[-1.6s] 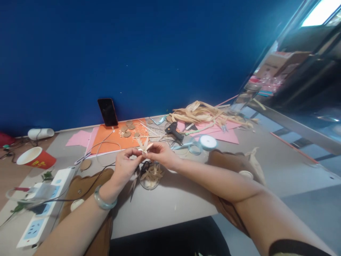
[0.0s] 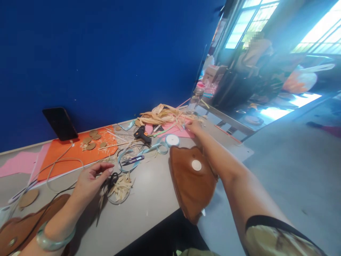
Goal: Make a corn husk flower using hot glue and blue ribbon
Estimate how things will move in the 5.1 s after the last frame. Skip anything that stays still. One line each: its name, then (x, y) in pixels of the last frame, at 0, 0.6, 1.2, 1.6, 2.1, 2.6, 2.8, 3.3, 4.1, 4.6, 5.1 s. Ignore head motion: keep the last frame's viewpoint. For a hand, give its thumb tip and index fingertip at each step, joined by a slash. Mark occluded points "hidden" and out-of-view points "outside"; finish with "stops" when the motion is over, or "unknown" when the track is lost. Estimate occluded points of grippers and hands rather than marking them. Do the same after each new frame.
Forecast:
small corn husk flower tuft: (184, 121) (187, 121) (181, 124) (181, 124) (183, 122) (171, 111) (123, 124) (88, 153) (88, 154) (91, 156) (93, 156)
short blue ribbon scrap: hidden hidden hidden hidden hidden hidden (133, 134) (101, 163) (102, 160) (107, 158) (107, 158)
left hand: (113, 169)/(112, 166) (114, 169)/(113, 166) (114, 169)/(114, 166) (114, 169)/(114, 166) (114, 168)/(114, 166) (113, 167)/(113, 164) (107, 164)/(110, 159) (95, 158)/(97, 161) (96, 156)/(96, 161) (100, 158)/(100, 162) (100, 159)/(100, 162)
right hand: (186, 126)/(186, 128) (190, 124)/(190, 125) (182, 128)/(183, 130) (184, 126)/(185, 129) (187, 125)/(187, 128) (171, 120)/(174, 124) (135, 139)/(138, 142) (100, 163)/(108, 166) (106, 160)/(112, 164) (112, 149)/(118, 160) (113, 146)/(120, 157)

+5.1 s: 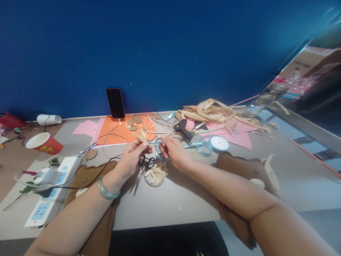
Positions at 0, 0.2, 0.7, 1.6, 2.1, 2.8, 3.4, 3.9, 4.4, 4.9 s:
small corn husk flower tuft: (143, 138) (143, 137) (145, 137) (137, 132) (142, 133) (139, 132) (143, 133) (143, 133) (138, 130) (141, 129)
short blue ribbon scrap: (153, 144) (153, 143) (153, 146) (165, 134) (161, 136) (177, 143) hidden hidden hidden hidden
left hand: (149, 142)/(147, 145) (149, 142)/(148, 144) (152, 145)/(150, 147) (145, 140)/(145, 136) (147, 143)/(146, 141) (147, 141)/(146, 142) (146, 143)/(143, 144) (147, 143)/(145, 141) (145, 140)/(144, 138) (144, 138)/(143, 138)
right hand: (161, 133)/(163, 146) (159, 135)/(160, 146) (153, 146)/(156, 150) (164, 133)/(166, 137) (162, 135)/(164, 136) (179, 135)/(184, 136) unknown

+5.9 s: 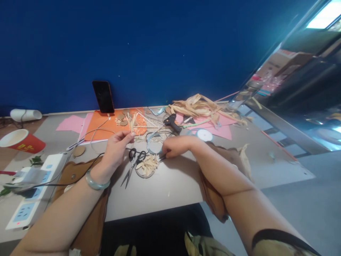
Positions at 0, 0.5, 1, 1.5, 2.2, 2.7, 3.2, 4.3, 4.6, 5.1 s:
small corn husk flower tuft: (131, 124) (131, 122) (131, 123) (132, 123) (131, 123) (129, 121) (130, 122) (127, 120) (131, 122) (142, 126)
dark thread snips: (162, 156) (158, 148) (159, 142) (165, 162) (169, 160) stops
long blue ribbon: (184, 133) (184, 133) (184, 133) (184, 133) (179, 139) (162, 139) (138, 134) (143, 130) (145, 127) (144, 133)
left hand: (134, 133)/(133, 135) (134, 133)/(132, 135) (134, 133)/(132, 135) (134, 133)/(132, 134) (133, 132)/(132, 137) (132, 130)/(131, 133) (134, 131)/(133, 133) (132, 130)/(133, 130) (137, 134)/(138, 131) (142, 138)/(136, 128)
right hand: (169, 156)/(172, 158) (161, 150)/(163, 149) (166, 145)/(158, 139) (173, 162)/(172, 162) (150, 140)/(146, 141) (153, 128)/(154, 127) (149, 139)/(152, 132) (148, 130)/(151, 133) (149, 130)/(153, 130) (148, 134)/(146, 133)

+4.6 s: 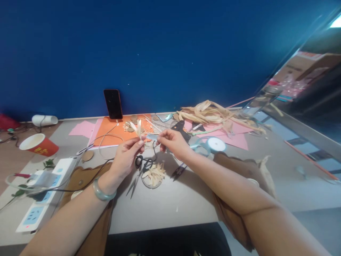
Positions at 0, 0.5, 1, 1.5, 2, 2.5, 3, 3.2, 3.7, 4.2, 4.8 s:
small corn husk flower tuft: (138, 129) (149, 133) (148, 132) (148, 133) (145, 131) (149, 134) (153, 136) (154, 136) (153, 136) stops
long blue ribbon: (152, 137) (152, 145) stops
left hand: (144, 142)/(145, 138) (148, 147)/(143, 135) (149, 146)/(145, 141) (149, 147)/(146, 139) (149, 146)/(148, 143) (150, 148)/(150, 144) (152, 150)/(150, 143) (152, 150)/(151, 145) stops
right hand: (156, 138)/(160, 138) (155, 143)/(153, 141) (156, 143)/(154, 142) (157, 142)/(155, 142) (157, 143)/(155, 143) (152, 146)/(153, 145) (152, 146)/(154, 146) (151, 146)/(155, 145) stops

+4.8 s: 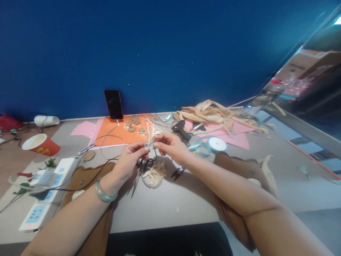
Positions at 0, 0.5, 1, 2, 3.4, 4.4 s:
small corn husk flower tuft: (151, 135) (150, 134) (155, 140) (160, 143) (155, 141) (143, 133)
long blue ribbon: (150, 145) (150, 144) (149, 146) (153, 149) (151, 146) (163, 153)
left hand: (151, 148)/(151, 146) (149, 147)/(149, 143) (148, 147)/(149, 145) (150, 152)/(153, 149) (151, 150)/(152, 146) (146, 142)/(145, 139)
right hand: (153, 144)/(156, 143) (153, 144)/(156, 142) (153, 146)/(155, 144) (154, 148)/(158, 148) (160, 146)/(160, 142) (183, 126)/(184, 125)

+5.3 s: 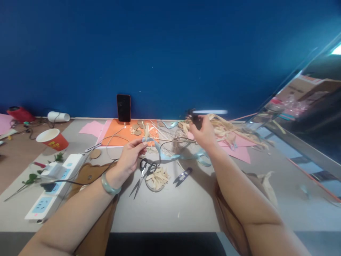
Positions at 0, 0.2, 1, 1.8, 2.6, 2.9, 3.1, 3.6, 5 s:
long blue ribbon: (167, 156) (167, 157) (160, 154) (160, 154) (160, 154) (161, 154) (160, 154) (160, 154) (165, 155)
black hot glue gun: (195, 118) (186, 117) (165, 143) (165, 143) (165, 144) (165, 144) (165, 144) (165, 144) (192, 120)
right hand: (190, 124)/(194, 119) (183, 129)/(184, 129) (163, 150)/(163, 150) (164, 150)/(166, 154) (164, 150)/(164, 152) (164, 150)/(165, 152) (164, 150)/(166, 154) (164, 151)/(166, 154) (187, 126)/(191, 123)

